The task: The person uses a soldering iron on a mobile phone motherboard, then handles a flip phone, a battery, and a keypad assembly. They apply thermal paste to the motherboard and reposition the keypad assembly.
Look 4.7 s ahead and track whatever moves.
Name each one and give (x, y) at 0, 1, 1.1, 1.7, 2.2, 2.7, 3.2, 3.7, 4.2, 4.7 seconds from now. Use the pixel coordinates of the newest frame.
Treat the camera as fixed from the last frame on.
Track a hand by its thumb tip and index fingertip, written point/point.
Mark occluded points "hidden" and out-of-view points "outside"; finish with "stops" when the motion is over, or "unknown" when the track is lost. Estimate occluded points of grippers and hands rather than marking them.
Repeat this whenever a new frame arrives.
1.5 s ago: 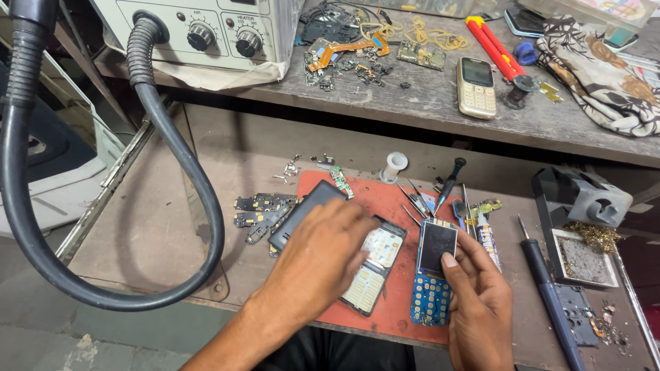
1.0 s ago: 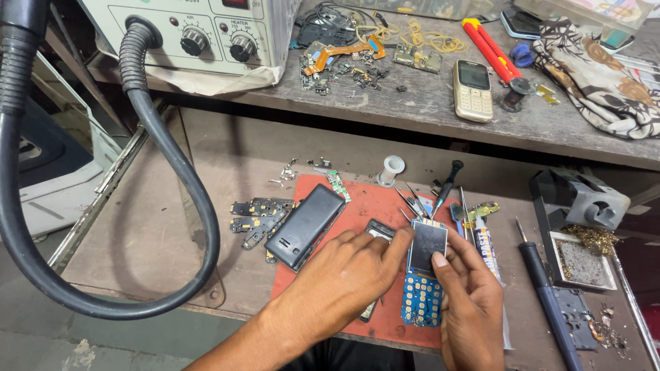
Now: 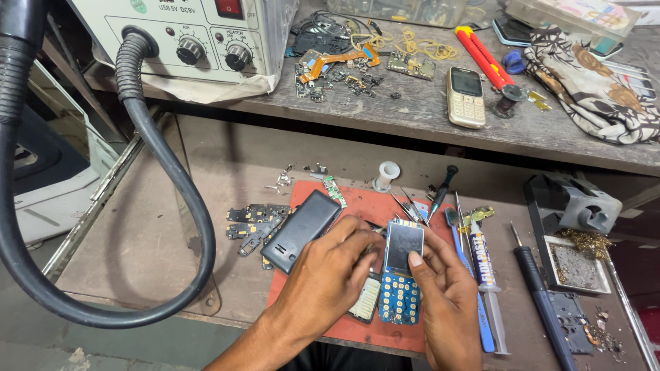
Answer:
white and yellow keypad membrane: (377, 235) (370, 246) (369, 249) (363, 246) (339, 237) (356, 253) (364, 253) (373, 263) (380, 263) (381, 265)
left hand: (373, 256)/(378, 245) (363, 258)/(364, 244) (360, 257)/(360, 244) (351, 260)/(350, 228) (329, 255)/(329, 245) (335, 265)/(340, 254) (346, 272)/(356, 257) (355, 275)/(349, 247) (354, 274)/(356, 249) (362, 284)/(354, 242)
right hand: (413, 256)/(414, 230) (416, 259)/(417, 233) (418, 259)/(418, 233) (422, 261)/(425, 233) (420, 262)/(424, 237) (419, 260)/(426, 232) (422, 259)/(431, 230) stops

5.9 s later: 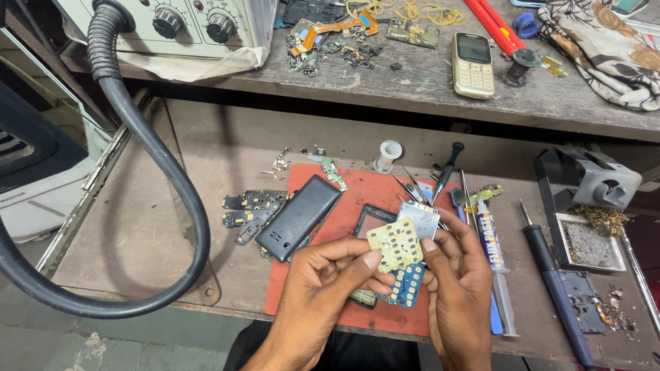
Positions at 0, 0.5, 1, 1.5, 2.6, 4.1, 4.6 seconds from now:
white and yellow keypad membrane: (395, 245) (396, 247) (389, 248) (374, 232) (387, 244) (399, 280) (370, 255)
left hand: (376, 258)/(394, 254) (378, 263)/(379, 220) (374, 259)/(376, 232) (358, 246)/(355, 222) (371, 257)/(371, 238) (366, 290)/(379, 284) (348, 275)/(348, 261)

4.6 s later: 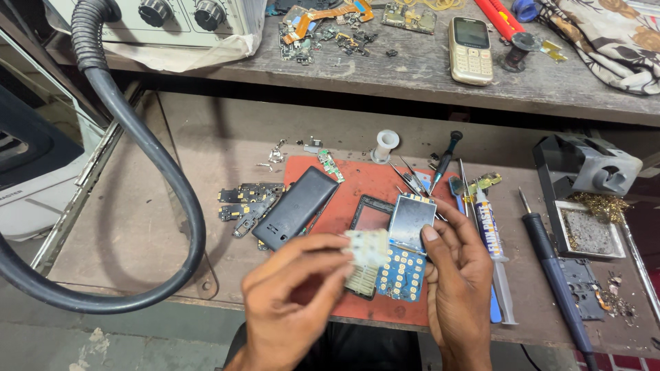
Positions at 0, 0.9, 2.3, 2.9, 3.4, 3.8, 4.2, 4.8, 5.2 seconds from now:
white and yellow keypad membrane: (366, 248) (402, 276) stops
left hand: (343, 268)/(343, 255) (381, 303)/(381, 288) (396, 313)/(401, 279) (405, 315)/(402, 273) (407, 314)/(402, 271) (407, 316)/(403, 268) (405, 317)/(407, 265) (373, 305)/(392, 278) (373, 301)/(393, 277)
right hand: (429, 230)/(430, 203) (428, 234)/(431, 206) (429, 234)/(431, 206) (427, 234)/(434, 207) (424, 235)/(436, 206) (424, 235)/(435, 207) (422, 234)/(435, 207) (420, 237)/(436, 201) (411, 244)/(424, 201)

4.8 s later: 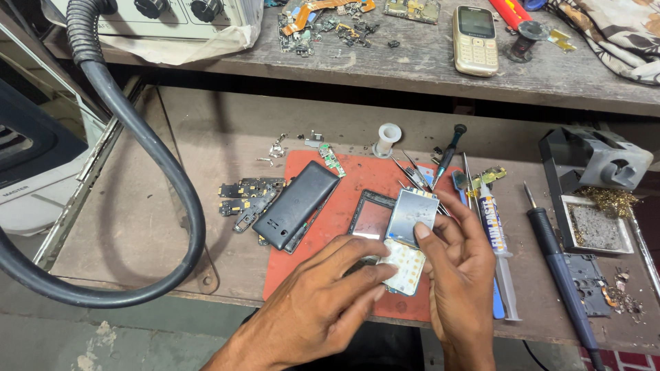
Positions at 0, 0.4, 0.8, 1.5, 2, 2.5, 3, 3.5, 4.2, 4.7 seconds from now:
left hand: (371, 299)/(390, 272) (371, 296)/(392, 270) (369, 294)/(374, 267) (379, 298)/(380, 272) (379, 298)/(380, 277) (376, 292)/(381, 276) (377, 294)/(377, 263) (378, 296)/(376, 273) (375, 306)/(384, 277) (388, 302)/(397, 273)
right hand: (420, 231)/(437, 194) (410, 237)/(425, 195) (396, 245)/(421, 190) (400, 244)/(422, 194) (397, 244)/(421, 194) (399, 244)/(420, 194) (396, 243)/(420, 194) (395, 245)/(420, 193) (425, 232)/(422, 198) (425, 231)/(421, 197)

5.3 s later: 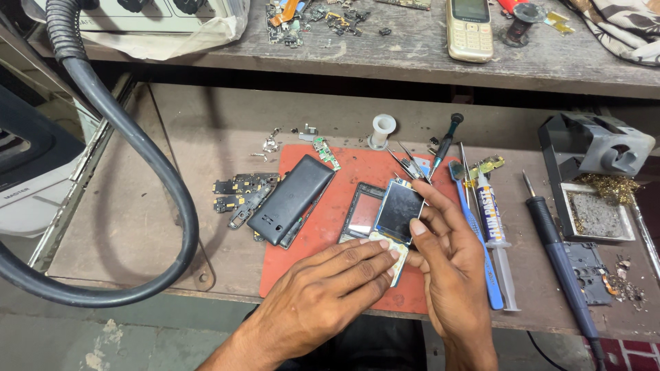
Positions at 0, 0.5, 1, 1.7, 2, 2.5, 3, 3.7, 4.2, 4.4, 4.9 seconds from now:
white and yellow keypad membrane: (385, 259) (383, 259) (384, 259) (383, 257) (382, 257) (382, 257) (382, 256) (380, 253) (375, 251) (373, 253) (371, 258)
left hand: (376, 292)/(390, 271) (375, 297)/(396, 267) (376, 298)/(397, 268) (375, 296)/(397, 263) (376, 296)/(395, 264) (371, 294)/(391, 265) (371, 294)/(389, 264) (371, 290)/(386, 255) (351, 260)/(345, 231) (344, 237)/(348, 214) (367, 242)/(371, 235)
right hand: (416, 227)/(416, 190) (413, 228)/(413, 190) (414, 228)/(415, 191) (410, 230)/(414, 188) (409, 231)/(413, 187) (407, 235)/(413, 189) (403, 232)/(412, 185) (401, 233)/(413, 184) (389, 242)/(414, 181) (387, 244)/(415, 183) (383, 248)/(419, 179)

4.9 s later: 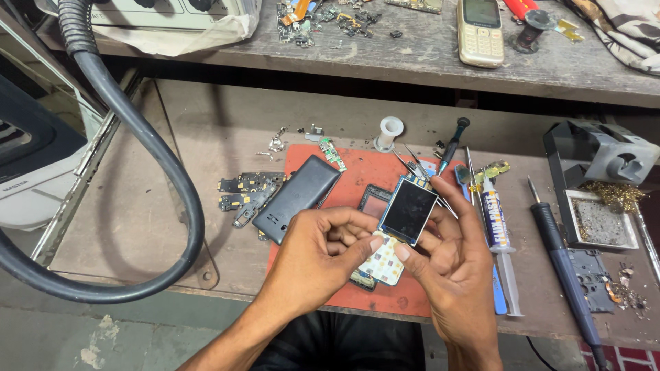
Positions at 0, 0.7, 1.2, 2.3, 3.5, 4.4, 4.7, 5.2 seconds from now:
white and yellow keypad membrane: (384, 258) (383, 251) (382, 250) (382, 250) (379, 248) stops
left hand: (379, 242)/(384, 235) (379, 234)/(377, 229) (376, 235)/(376, 230) (376, 236)/(377, 229) (373, 234)/(374, 227) (374, 232)/(377, 223) (374, 232)/(377, 224) (374, 232)/(378, 215)
right hand: (396, 248)/(434, 180) (404, 246)/(414, 196) stops

